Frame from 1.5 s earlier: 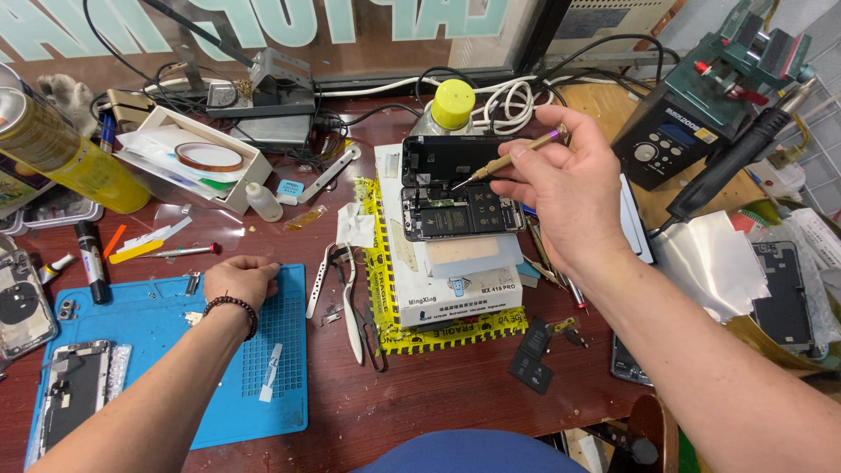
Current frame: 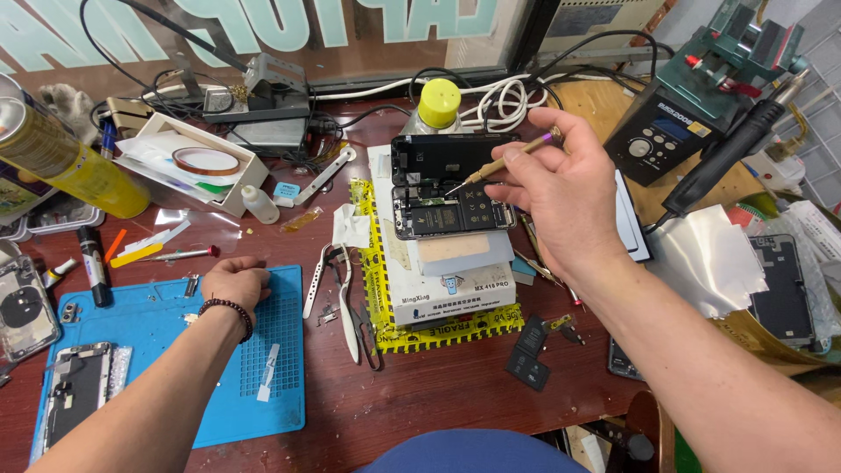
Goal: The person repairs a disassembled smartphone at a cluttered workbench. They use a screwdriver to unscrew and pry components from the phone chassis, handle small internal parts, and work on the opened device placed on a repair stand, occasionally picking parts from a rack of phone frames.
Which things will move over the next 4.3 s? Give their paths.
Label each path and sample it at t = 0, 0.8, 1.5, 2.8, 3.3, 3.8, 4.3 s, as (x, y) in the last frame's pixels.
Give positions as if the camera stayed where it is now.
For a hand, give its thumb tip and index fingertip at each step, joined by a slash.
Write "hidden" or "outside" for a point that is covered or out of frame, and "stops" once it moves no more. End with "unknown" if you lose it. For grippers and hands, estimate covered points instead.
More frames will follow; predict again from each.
gold precision screwdriver with purple cap: (502, 163) (375, 239) (359, 245) (276, 267) (332, 283) (352, 277) (370, 311)
left hand: (268, 271)/(261, 257) (266, 271)/(264, 264) (276, 272)/(269, 263) (257, 292)/(251, 283) (273, 291)/(269, 285) (264, 276)/(259, 270) (301, 296)/(306, 301)
right hand: (511, 150)/(527, 114) (368, 232)/(361, 169) (349, 264)/(345, 262) (261, 284)/(264, 274) (321, 305)/(325, 299) (343, 296)/(340, 284) (369, 316)/(363, 321)

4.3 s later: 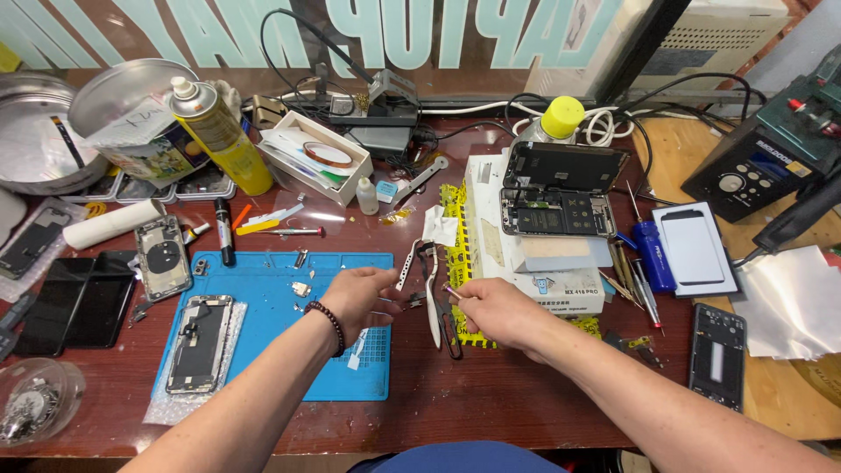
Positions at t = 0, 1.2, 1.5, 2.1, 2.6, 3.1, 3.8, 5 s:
gold precision screwdriver with purple cap: (459, 297) (440, 251) (354, 246) outside outside outside outside outside
left hand: (395, 276)/(397, 282) (427, 247)/(432, 257) (349, 236)/(363, 248) outside outside outside outside outside
right hand: (459, 301)/(450, 305) (452, 229)/(450, 238) (393, 192)/(383, 220) outside outside outside outside outside

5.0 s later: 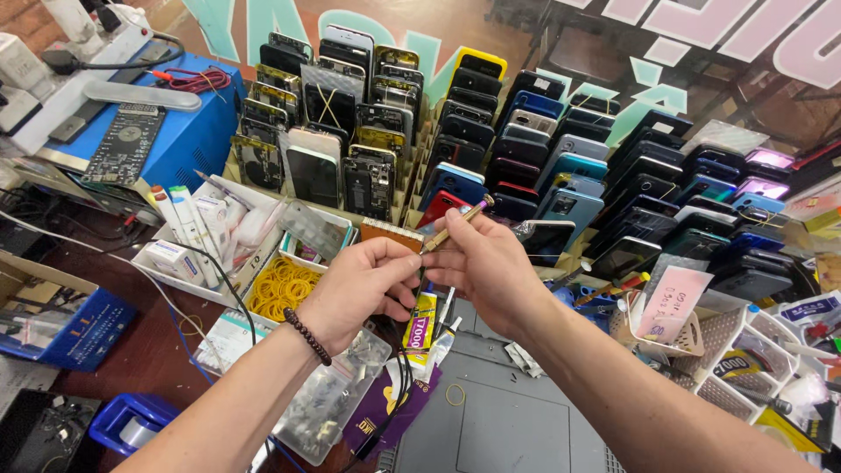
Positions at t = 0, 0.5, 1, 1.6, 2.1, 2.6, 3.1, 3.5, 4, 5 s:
gold precision screwdriver with purple cap: (448, 231) (432, 236) (429, 232) (435, 233) (450, 225) (445, 226) (433, 223) (435, 226) (438, 230) (445, 212)
phone frame with yellow tape and silver interior: (259, 163) (259, 163) (259, 163) (259, 163) (259, 163) (257, 160) (255, 161) (256, 162) (221, 126) (391, 242)
left hand: (414, 262)/(414, 267) (398, 264)/(409, 259) (392, 258)/(407, 250) (400, 258)/(406, 254) (262, 176)/(249, 160) (246, 143)/(242, 132) (243, 141)/(240, 130) (240, 145)/(238, 134) (186, 102)/(191, 91) (349, 215)/(352, 223)
right hand: (453, 212)/(436, 228) (438, 217)/(424, 232) (437, 212)/(418, 228) (441, 214)/(425, 230) (462, 204)/(446, 220) (453, 208)/(438, 222) (440, 204)/(429, 221) (441, 209)/(430, 224) (441, 213)/(432, 227) (429, 215)/(415, 229)

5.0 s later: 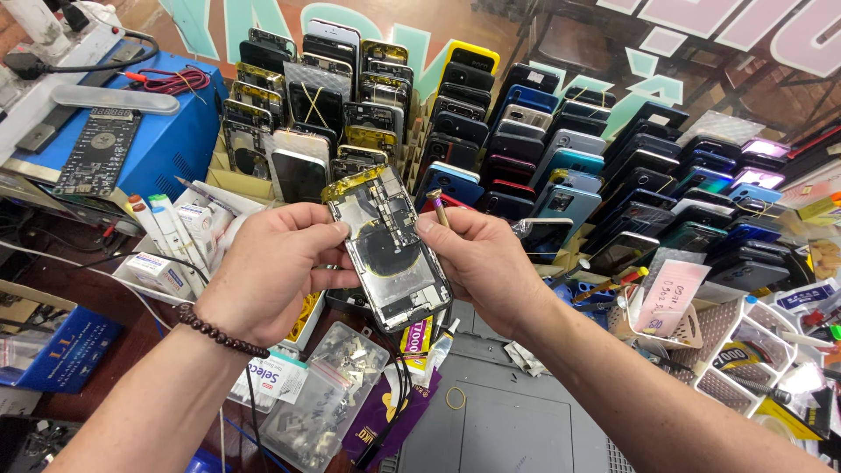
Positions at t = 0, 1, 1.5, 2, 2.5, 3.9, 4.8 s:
gold precision screwdriver with purple cap: (442, 218) (442, 218) (440, 218) (441, 220) (440, 222) (477, 203) (431, 193)
phone frame with yellow tape and silver interior: (386, 247) (390, 252) (390, 250) (390, 251) (383, 261) (324, 228) (238, 161)
left hand: (343, 224)/(347, 232) (346, 230)/(352, 237) (343, 226)/(349, 233) (346, 224)/(351, 230) (371, 219)/(378, 217) (312, 198)/(300, 186) (255, 160)/(248, 147)
right hand: (426, 222)/(412, 236) (427, 225)/(409, 238) (426, 226)/(408, 240) (427, 229)/(411, 240) (422, 224)/(413, 247) (451, 195)/(450, 200) (407, 192)/(408, 196)

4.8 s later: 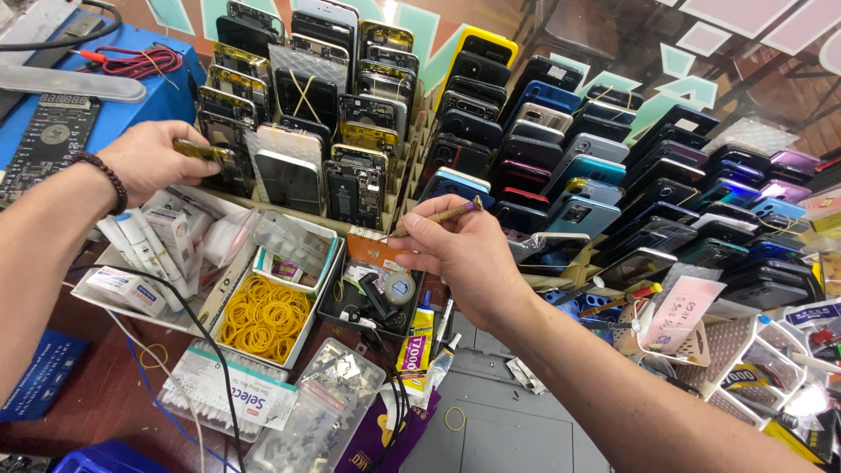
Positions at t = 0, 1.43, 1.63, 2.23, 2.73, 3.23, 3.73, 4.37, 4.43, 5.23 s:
gold precision screwdriver with purple cap: (440, 217) (473, 223) (467, 210) (464, 235) (467, 235) (469, 244) (472, 252) stops
phone frame with yellow tape and black charging coil: (238, 85) (247, 62) (326, 155) (357, 184) (361, 186) (368, 203) stops
left hand: (237, 164)/(229, 148) outside (254, 83)/(281, 94) (279, 101)/(309, 108) (289, 106)/(314, 112) (358, 148)/(370, 147) (369, 165)/(372, 152) (373, 169)/(372, 147) stops
right hand: (413, 215)/(414, 218) (454, 214)/(442, 198) (443, 198)/(418, 201) (426, 228)/(409, 233) (429, 229)/(411, 235) (430, 242)/(412, 244) (435, 251)/(417, 254) (433, 251)/(415, 253) stops

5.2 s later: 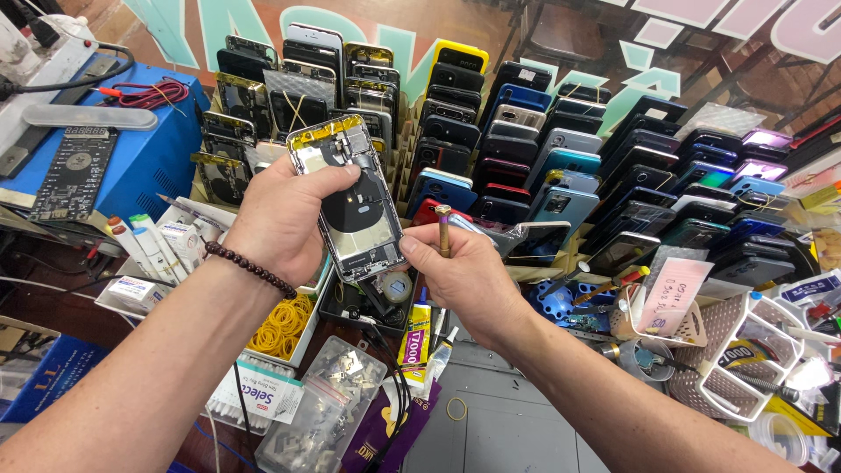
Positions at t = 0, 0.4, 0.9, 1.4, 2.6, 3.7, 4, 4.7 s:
gold precision screwdriver with purple cap: (443, 239) (441, 240) (439, 241) (440, 242) (449, 224) (428, 230) (422, 213) (415, 217)
phone frame with yellow tape and black charging coil: (348, 198) (348, 200) (345, 208) (349, 213) (363, 174) (189, 46) (213, 84) (232, 104)
left hand: (351, 170)/(345, 149) (353, 171)/(349, 147) (341, 171)/(343, 166) (345, 173)/(341, 172) (368, 166)/(374, 134) (192, 34)/(206, 12) (228, 83)/(239, 66) (224, 60)/(235, 86)
right hand: (408, 242)/(395, 246) (407, 242)/(396, 246) (405, 244)/(391, 251) (403, 247)/(389, 255) (418, 229)/(415, 220) (410, 239)/(401, 240) (406, 219)/(398, 225) (398, 223)/(390, 227)

